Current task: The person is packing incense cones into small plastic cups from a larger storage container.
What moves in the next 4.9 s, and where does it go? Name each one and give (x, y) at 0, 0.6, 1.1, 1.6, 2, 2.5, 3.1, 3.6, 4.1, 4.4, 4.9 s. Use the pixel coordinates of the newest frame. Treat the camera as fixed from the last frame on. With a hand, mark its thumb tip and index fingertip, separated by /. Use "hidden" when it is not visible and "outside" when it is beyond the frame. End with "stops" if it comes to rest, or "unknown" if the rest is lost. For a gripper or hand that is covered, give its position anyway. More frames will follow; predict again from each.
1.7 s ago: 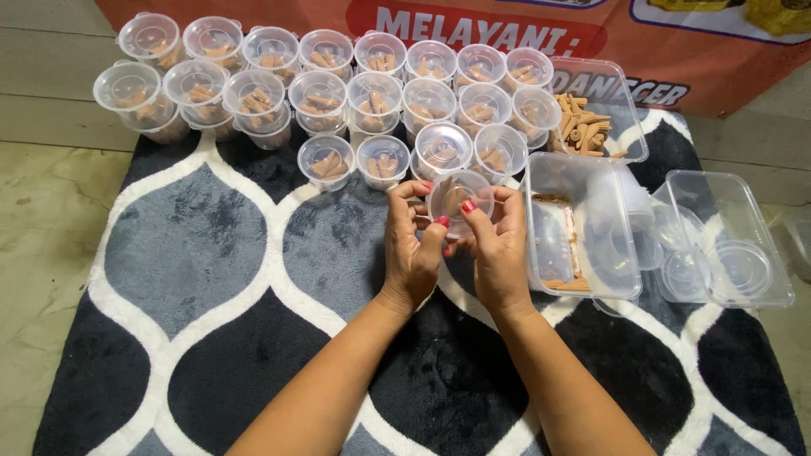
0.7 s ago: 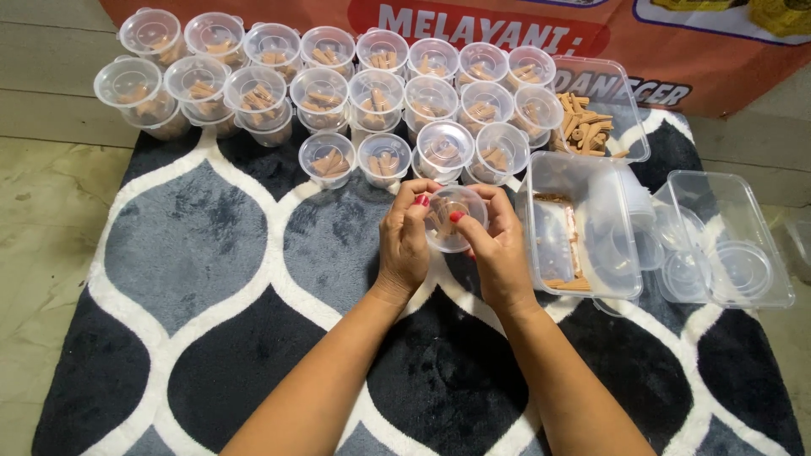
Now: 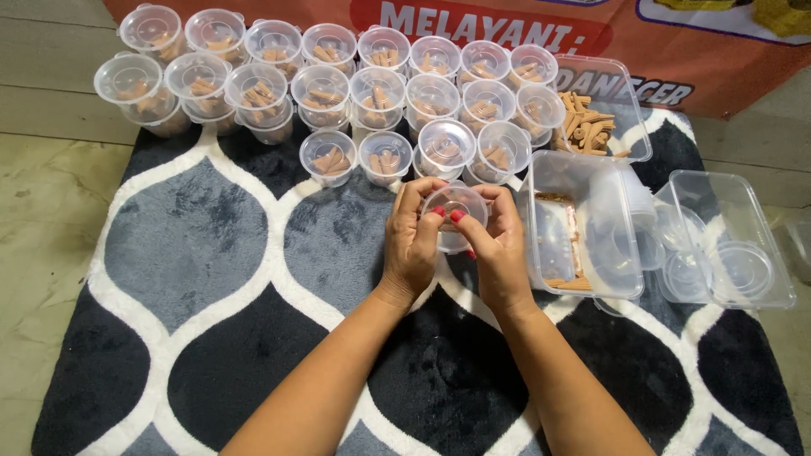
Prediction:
small clear lidded cup of incense cones: (454, 218) (456, 210) (462, 201) (463, 202) (458, 205) (453, 212) (458, 205) (455, 209) (455, 215) (452, 214) (461, 210)
left hand: (438, 212)/(445, 189) (432, 210)/(436, 189) (448, 221)/(432, 190) (452, 217)/(432, 194) (445, 217)/(429, 184) (436, 210)/(442, 185) (443, 215)/(432, 184) (436, 212)/(443, 184) (438, 214)/(442, 190) (440, 216)/(434, 191) (444, 214)/(433, 193)
right hand: (452, 209)/(465, 192) (465, 201)/(480, 192) (471, 200)/(483, 190) (467, 198)/(482, 186) (464, 203)/(475, 193) (451, 210)/(469, 193) (462, 200)/(478, 192) (459, 204)/(473, 192) (453, 207)/(470, 195) (457, 208)/(470, 202) (464, 201)/(479, 197)

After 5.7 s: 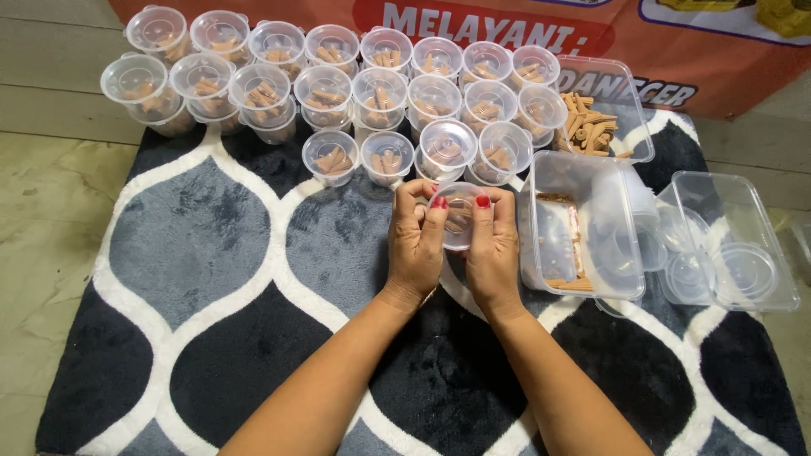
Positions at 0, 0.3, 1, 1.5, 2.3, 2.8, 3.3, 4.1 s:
small clear lidded cup of incense cones: (459, 215) (456, 214) (466, 227) (474, 205) (440, 203) (443, 210) (468, 200) (473, 207)
left hand: (440, 203)/(438, 197) (438, 197)/(429, 199) (443, 207)/(467, 192) (461, 219)/(441, 193) (442, 207)/(428, 171) (434, 204)/(434, 181) (456, 219)/(435, 191) (463, 224)/(441, 200)
right hand: (487, 196)/(472, 198) (478, 196)/(469, 190) (473, 199)/(476, 195) (506, 203)/(501, 183) (446, 215)/(463, 186) (447, 218)/(474, 207) (469, 205)/(488, 195) (479, 200)/(491, 196)

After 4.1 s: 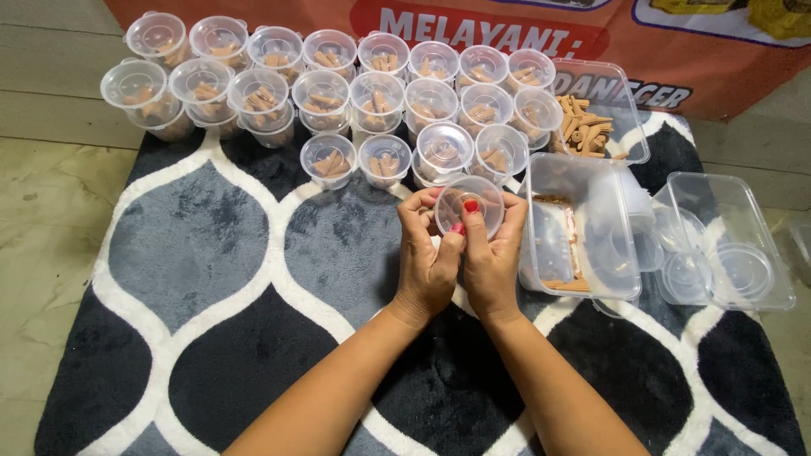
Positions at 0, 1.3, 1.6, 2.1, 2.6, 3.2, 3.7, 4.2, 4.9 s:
small clear lidded cup of incense cones: (469, 209) (442, 221) (462, 207) (443, 220) (455, 207) (460, 206) (462, 204) (453, 207) (455, 200)
left hand: (460, 226)/(438, 202) (427, 204)/(443, 192) (446, 222)/(433, 192) (427, 205)/(439, 194) (438, 217)/(428, 189) (441, 217)/(430, 192) (450, 218)/(435, 191) (445, 215)/(431, 180) (452, 238)/(424, 180)
right hand: (475, 201)/(487, 197) (442, 212)/(456, 196) (470, 200)/(480, 193) (444, 214)/(456, 191) (461, 208)/(480, 193) (463, 204)/(482, 190) (463, 197)/(478, 187) (455, 202)/(466, 190) (466, 198)/(467, 187)

